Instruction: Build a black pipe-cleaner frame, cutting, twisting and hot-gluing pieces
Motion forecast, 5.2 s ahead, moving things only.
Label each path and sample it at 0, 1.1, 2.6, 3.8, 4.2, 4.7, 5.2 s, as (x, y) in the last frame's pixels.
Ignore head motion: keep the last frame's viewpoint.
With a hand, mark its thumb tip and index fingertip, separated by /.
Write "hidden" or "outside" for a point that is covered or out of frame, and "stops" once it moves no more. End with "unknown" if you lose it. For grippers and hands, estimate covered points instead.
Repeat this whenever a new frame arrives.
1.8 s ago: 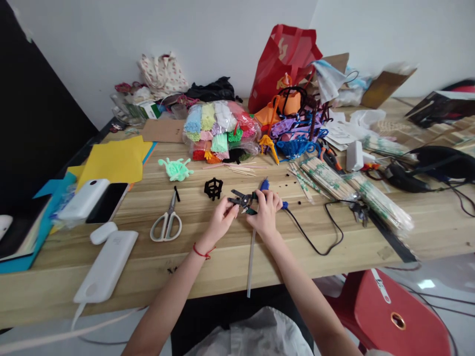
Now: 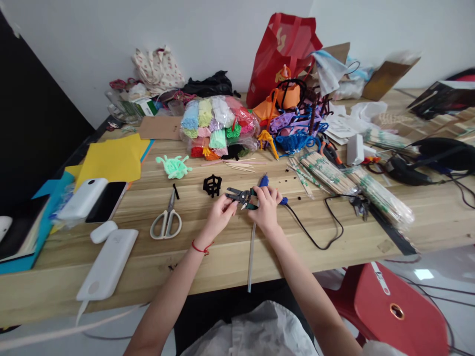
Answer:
green-handled wire cutters: (244, 198) (248, 197) (239, 207) (237, 207) (236, 209) (236, 212) (236, 220)
longer black pipe-cleaner piece: (232, 197) (218, 212) stops
short black pipe-cleaner piece: hidden (225, 200) (222, 204) (221, 202) (221, 202) (221, 205) (230, 214)
left hand: (238, 203)/(237, 204) (226, 194)/(231, 193) (223, 196)/(223, 194) (222, 198)/(225, 196) (223, 198)/(226, 196) (223, 201)/(224, 197) (230, 212)/(230, 208)
right hand: (254, 205)/(252, 190) (253, 207)/(253, 184) (245, 217)/(238, 195) (242, 219)/(235, 195) (242, 220)/(234, 196) (241, 221)/(233, 196) (240, 224)/(230, 202)

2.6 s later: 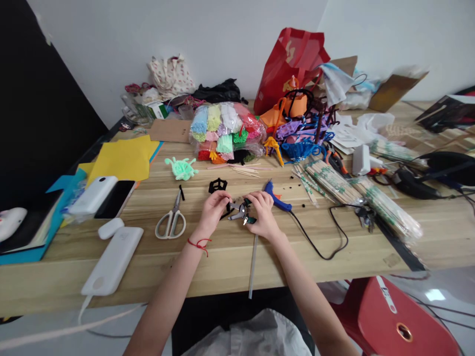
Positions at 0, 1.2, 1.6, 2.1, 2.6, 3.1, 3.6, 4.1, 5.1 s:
green-handled wire cutters: (244, 211) (242, 211) (241, 213) (241, 216) (241, 223) (241, 223) (241, 224) (235, 231) (270, 201)
short black pipe-cleaner piece: (229, 207) (228, 205) (228, 205) (228, 208) (235, 217) (235, 214) (236, 215) (226, 200) (222, 233)
short black pipe-cleaner piece: hidden hidden hidden hidden hidden hidden hidden (222, 202) (203, 225)
left hand: (229, 199)/(229, 198) (228, 201)/(232, 199) (229, 201)/(233, 199) (229, 204)/(230, 200) (235, 215)/(235, 212) (235, 210)/(235, 210) (237, 211)/(236, 210) (225, 199)/(226, 200) (222, 216)/(216, 218)
right hand: (250, 222)/(244, 199) (247, 224)/(241, 199) (246, 224)/(239, 200) (245, 225)/(239, 200) (245, 228)/(235, 205) (247, 226)/(237, 206) (249, 225)/(240, 208) (244, 229)/(234, 218) (265, 203)/(262, 188)

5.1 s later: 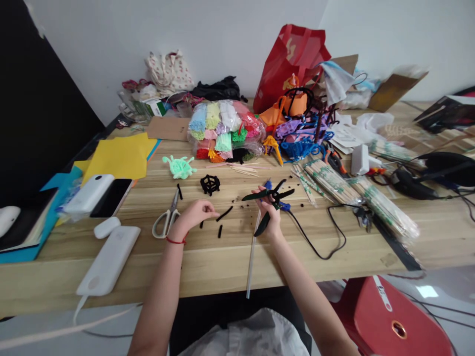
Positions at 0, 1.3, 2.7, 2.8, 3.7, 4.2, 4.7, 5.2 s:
green-handled wire cutters: (269, 201) (251, 208) (251, 208) (251, 208) (246, 210) (236, 223) (240, 214) (241, 216)
longer black pipe-cleaner piece: (224, 214) (231, 206) (227, 201) (227, 201) (222, 195) (225, 201) (234, 203) (232, 199)
left hand: (220, 215)/(214, 217) (228, 223)/(232, 193) (223, 203)/(218, 191) (223, 202)/(218, 191) (217, 194)/(211, 189) (222, 198)/(216, 197) (232, 201)/(218, 205) (226, 198)/(213, 209)
right hand: (264, 203)/(260, 188) (258, 215)/(238, 206) (259, 217)/(239, 204) (258, 216)/(238, 203) (249, 220)/(234, 210) (241, 235)/(224, 232) (242, 226)/(229, 218) (246, 227)/(229, 223)

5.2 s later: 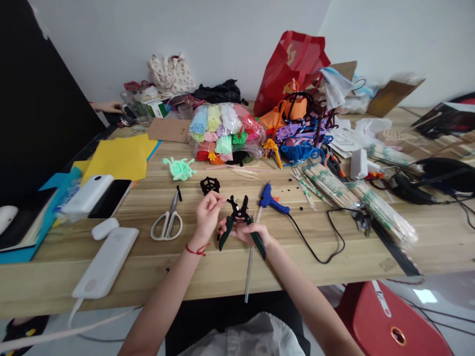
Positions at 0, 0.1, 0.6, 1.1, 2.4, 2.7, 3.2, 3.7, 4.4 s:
green-handled wire cutters: (240, 219) (240, 218) (247, 222) (244, 222) (251, 215) (252, 216) (252, 214) (253, 215) (258, 205)
left hand: (226, 200)/(212, 212) (224, 200)/(211, 212) (228, 202)/(214, 210) (228, 204)/(213, 216) (233, 210)/(220, 225) (229, 205)/(215, 219) (232, 208)/(220, 222) (229, 208)/(224, 213) (230, 201)/(232, 202)
right hand: (245, 231)/(228, 225) (245, 231)/(226, 225) (257, 227)/(231, 229) (251, 231)/(230, 227) (256, 225)/(235, 204) (259, 227)/(237, 202) (257, 224)/(237, 201) (260, 225)/(241, 205) (261, 207)/(250, 191)

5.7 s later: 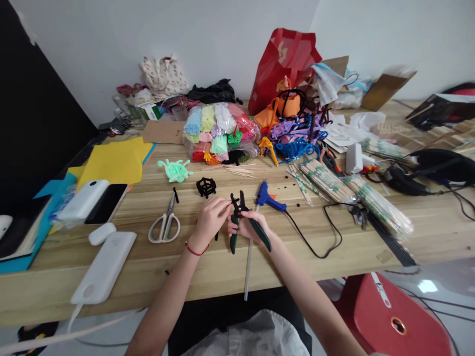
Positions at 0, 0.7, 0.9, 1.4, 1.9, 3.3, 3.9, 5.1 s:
green-handled wire cutters: (240, 215) (242, 212) (242, 212) (241, 219) (238, 221) (240, 223) (240, 222) (264, 202)
longer black pipe-cleaner piece: (232, 203) (233, 204) (233, 205) (230, 203) (227, 205) (231, 207) (232, 204) (222, 217)
left hand: (230, 207)/(233, 208) (231, 209)/(230, 214) (231, 209)/(230, 214) (238, 210)/(239, 208) (235, 212)/(234, 212) (235, 216)/(234, 213) (235, 214)/(234, 212) (228, 215)/(229, 215)
right hand: (241, 213)/(232, 216) (240, 213)/(234, 215) (239, 217)/(233, 216) (239, 226)/(232, 225) (238, 234)/(224, 230) (234, 237)/(232, 231) (234, 234)/(234, 231) (265, 206)/(254, 204)

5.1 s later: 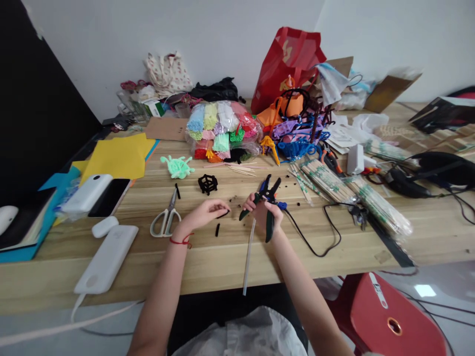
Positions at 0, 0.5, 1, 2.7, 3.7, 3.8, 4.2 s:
green-handled wire cutters: (264, 200) (272, 196) (263, 197) (254, 211) (253, 215) stops
longer black pipe-cleaner piece: (223, 214) (223, 223) stops
left hand: (228, 212)/(230, 212) (220, 215)/(218, 214) (218, 202)/(215, 204) (125, 197)/(107, 192) (116, 213)/(101, 210) (117, 214)/(101, 210) (137, 194)/(125, 190)
right hand: (266, 203)/(255, 201) (281, 193)/(270, 194) (272, 197)/(256, 194) (245, 218)/(246, 204) (243, 222)/(242, 208) stops

